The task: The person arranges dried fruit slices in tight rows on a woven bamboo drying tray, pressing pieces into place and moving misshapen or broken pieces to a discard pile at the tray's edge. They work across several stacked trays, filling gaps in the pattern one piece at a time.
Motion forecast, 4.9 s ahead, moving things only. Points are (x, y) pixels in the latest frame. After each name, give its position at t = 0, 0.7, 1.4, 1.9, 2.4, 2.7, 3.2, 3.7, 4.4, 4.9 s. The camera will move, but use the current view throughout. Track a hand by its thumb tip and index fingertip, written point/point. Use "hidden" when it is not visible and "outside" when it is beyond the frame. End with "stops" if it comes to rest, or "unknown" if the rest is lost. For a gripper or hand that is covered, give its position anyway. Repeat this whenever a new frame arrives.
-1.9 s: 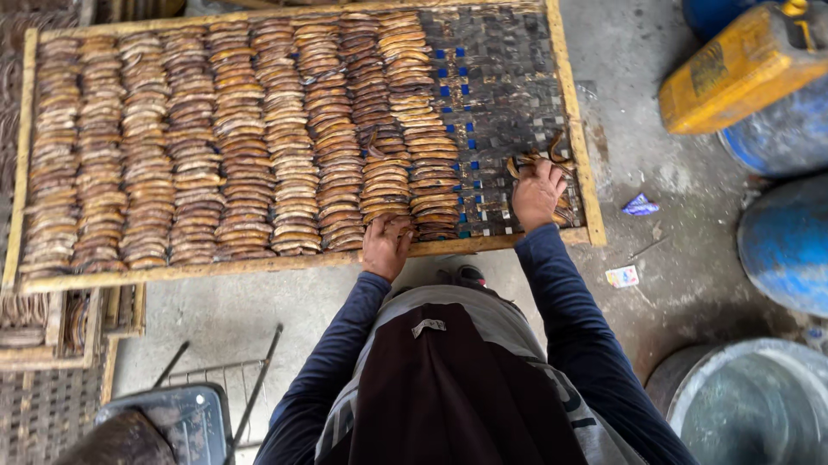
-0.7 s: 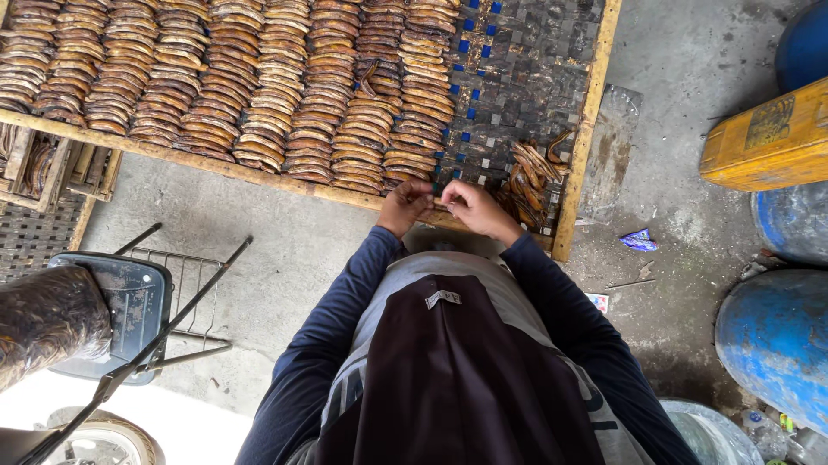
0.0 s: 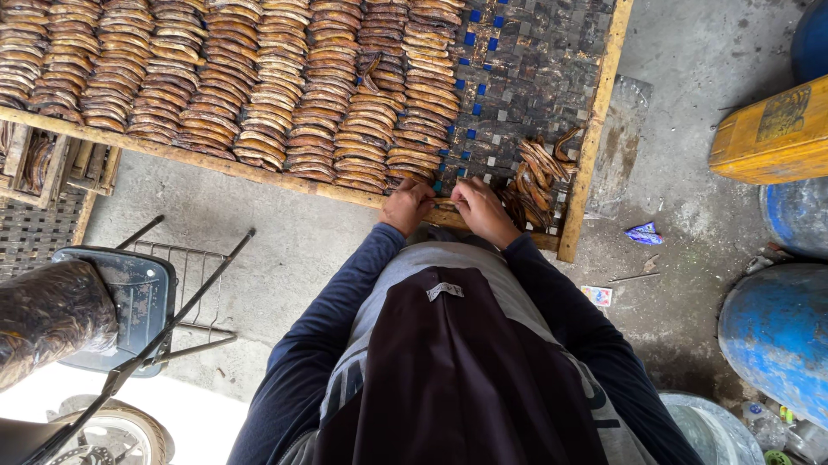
curved golden dried banana slice: (369, 74) (369, 74) (414, 108) (441, 168) (449, 198) stops
thin dried banana slice: hidden hidden hidden hidden hidden hidden (534, 186) (468, 172) (455, 164) (447, 163)
left hand: (432, 204)/(430, 194) (365, 94)/(353, 85) (416, 119)/(417, 106) (431, 168)/(435, 168) (437, 199)/(429, 189) (437, 194)/(432, 183) (442, 185)/(440, 177) (457, 181)/(463, 172) (456, 164)/(451, 162) (421, 147)/(429, 150)
right hand: (456, 203)/(458, 199) (462, 203)/(458, 199) (449, 165)/(451, 151) (459, 176)/(453, 163) (467, 200)/(470, 197) (503, 196)/(503, 191) (517, 201)/(519, 191) (472, 174)/(477, 160) (454, 170)/(461, 162) (457, 166)/(453, 159)

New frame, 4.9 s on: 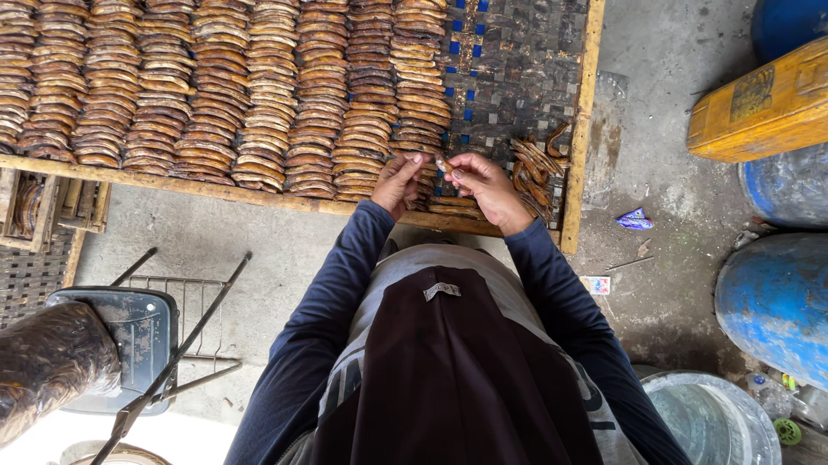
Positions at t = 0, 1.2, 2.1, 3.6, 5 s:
thin dried banana slice: (445, 169) (454, 191) hidden (458, 195) (458, 195)
brown dried banana slice: hidden (427, 168) (433, 170) (462, 188) (462, 188)
thin dried banana slice: hidden hidden hidden (521, 176) (461, 173)
left hand: (419, 156)/(426, 158) (443, 186)/(444, 180) (420, 133)/(448, 138) (446, 185)/(444, 180) (448, 174)/(447, 165)
right hand: (455, 171)/(451, 164) (467, 194)/(465, 187) (449, 182)/(457, 156) (513, 178)/(512, 179) (477, 177)/(476, 171)

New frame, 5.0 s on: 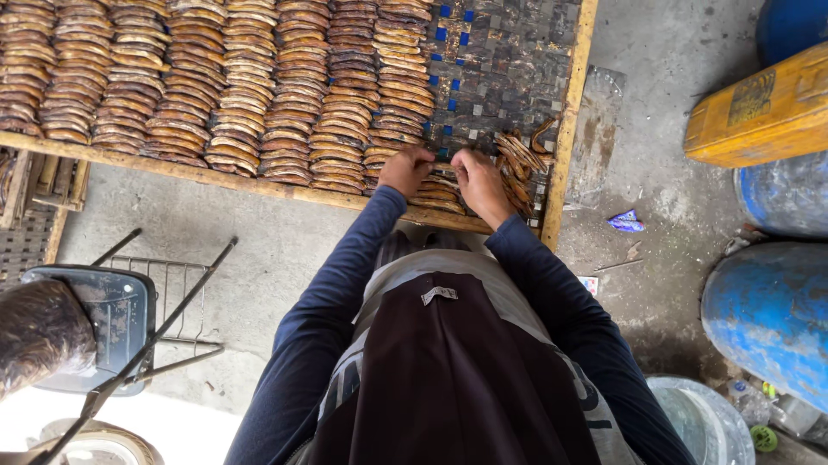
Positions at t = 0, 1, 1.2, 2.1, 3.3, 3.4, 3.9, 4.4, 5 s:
golden dried banana slice: hidden (487, 187) (472, 165) (445, 167) stops
orange dried banana slice: hidden hidden hidden (512, 136) (504, 126) (483, 128) (445, 157) (451, 161) (451, 161)
left hand: (431, 166)/(430, 157) (456, 183)/(459, 175) (450, 175)/(456, 168) (414, 156)/(414, 149) (485, 144)/(490, 132) (459, 139)/(464, 127) (429, 156)/(428, 152) (426, 155)/(426, 152) (427, 148)/(428, 141)
right hand: (458, 170)/(457, 164) (488, 182)/(492, 172) (483, 165)/(485, 152) (513, 143)/(514, 133) (512, 126)/(515, 114) (493, 127)/(495, 118) (471, 163)/(469, 158) (495, 158)/(494, 156) (523, 124)/(525, 118)

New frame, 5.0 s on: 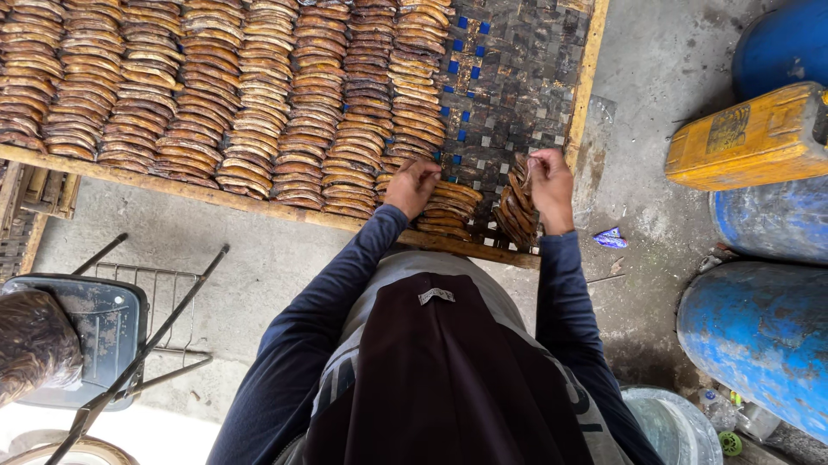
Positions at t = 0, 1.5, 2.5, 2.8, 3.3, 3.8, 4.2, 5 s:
brown dried banana slice: (528, 172) (453, 179) (455, 174) (455, 174) hidden hidden hidden hidden
pale-edged dried banana slice: (528, 172) (441, 163) (431, 149) (427, 142) (452, 148) (455, 162) (462, 166) hidden
tan dried banana slice: hidden hidden hidden hidden hidden hidden (529, 162) (512, 162)
left hand: (437, 177)/(438, 170) (444, 174)/(435, 164) (437, 160)/(434, 154) (432, 150)/(436, 152) (450, 160)/(444, 151) (440, 155)/(442, 149) (437, 156)/(438, 152) (495, 185)/(496, 161)
right hand: (529, 158)/(531, 153) (474, 179)/(470, 176) (472, 172)/(473, 166) (477, 166)/(478, 161) (457, 141)/(461, 137) (478, 167)/(477, 163) (518, 158)/(514, 158) (512, 161)/(516, 150)

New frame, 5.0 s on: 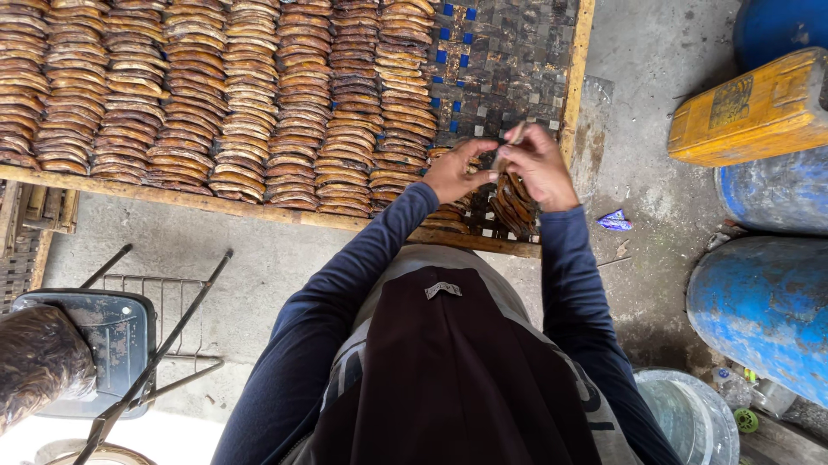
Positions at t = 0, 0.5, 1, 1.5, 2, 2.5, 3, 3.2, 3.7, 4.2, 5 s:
tan dried banana slice: (507, 150) (457, 124) (459, 137) (456, 126) (457, 140) (461, 142) (461, 142) hidden hidden hidden hidden
brown dried banana slice: (501, 165) (447, 149) (451, 149) (459, 151) (459, 151) (459, 151) hidden hidden hidden hidden hidden
dark dried banana slice: hidden hidden hidden hidden hidden (515, 188) (526, 164) (484, 145) (451, 128) stops
golden dried banana slice: hidden hidden hidden hidden hidden hidden (526, 164) (479, 150) (441, 142) (412, 105) (444, 115)
curved orange dried banana slice: hidden hidden hidden hidden hidden hidden (526, 164) (479, 150) (441, 142) (412, 105) (430, 101)
amber dried banana slice: hidden hidden hidden hidden hidden hidden (526, 164) (479, 150) (438, 147) (410, 109) (429, 109)
left hand: (491, 174)/(491, 150) (450, 142)/(446, 133) (451, 135)/(451, 128) (453, 124)/(455, 118) (434, 130)/(437, 127) (449, 156)/(448, 154) (491, 166)/(492, 167) (478, 143)/(490, 146) (442, 124)/(442, 124) (431, 108)/(415, 94) (435, 103)/(436, 103)
right hand: (507, 149)/(511, 137) (464, 133)/(469, 128) (464, 147)/(467, 143) (464, 126)/(468, 115) (479, 137)/(477, 130) (501, 219)/(511, 191) (524, 173)/(532, 161) (478, 184)/(481, 164) (459, 124)/(463, 114) (463, 111)/(472, 103) (453, 97)/(455, 90)

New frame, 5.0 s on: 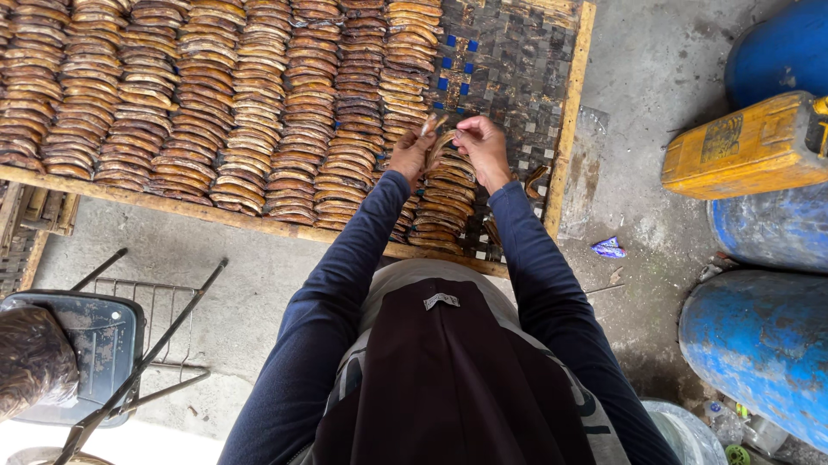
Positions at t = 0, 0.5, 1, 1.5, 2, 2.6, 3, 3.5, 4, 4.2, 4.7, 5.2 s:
curved orange dried banana slice: (430, 127) (414, 126) (439, 140) (431, 139) (433, 142) (428, 119) (456, 129) (453, 129) (453, 129) hidden hidden hidden
amber dried banana slice: (428, 134) (413, 136) (433, 169) (429, 168) (431, 166) (400, 148) (407, 142) (432, 137) (448, 115) (455, 119) (459, 124) (459, 124)
left hand: (434, 129)/(435, 129) (411, 129)/(414, 130) (439, 147)/(438, 140) (434, 148)/(433, 133) (433, 145)/(432, 139) (393, 134)/(393, 131) (412, 138)/(414, 133) (432, 146)/(430, 123) (434, 115)/(434, 105) (441, 110)/(443, 108) (425, 127)/(428, 121) (429, 171)/(432, 165)
right hand: (452, 125)/(454, 118) (469, 144)/(471, 135) (442, 134)/(444, 117) (435, 137)/(435, 119) (439, 134)/(442, 129) (442, 106)/(445, 104) (467, 127)/(475, 123) (473, 129)/(473, 119) (454, 105)/(452, 98) (463, 106)/(465, 100) (501, 128)/(500, 123) (500, 216)/(512, 208)

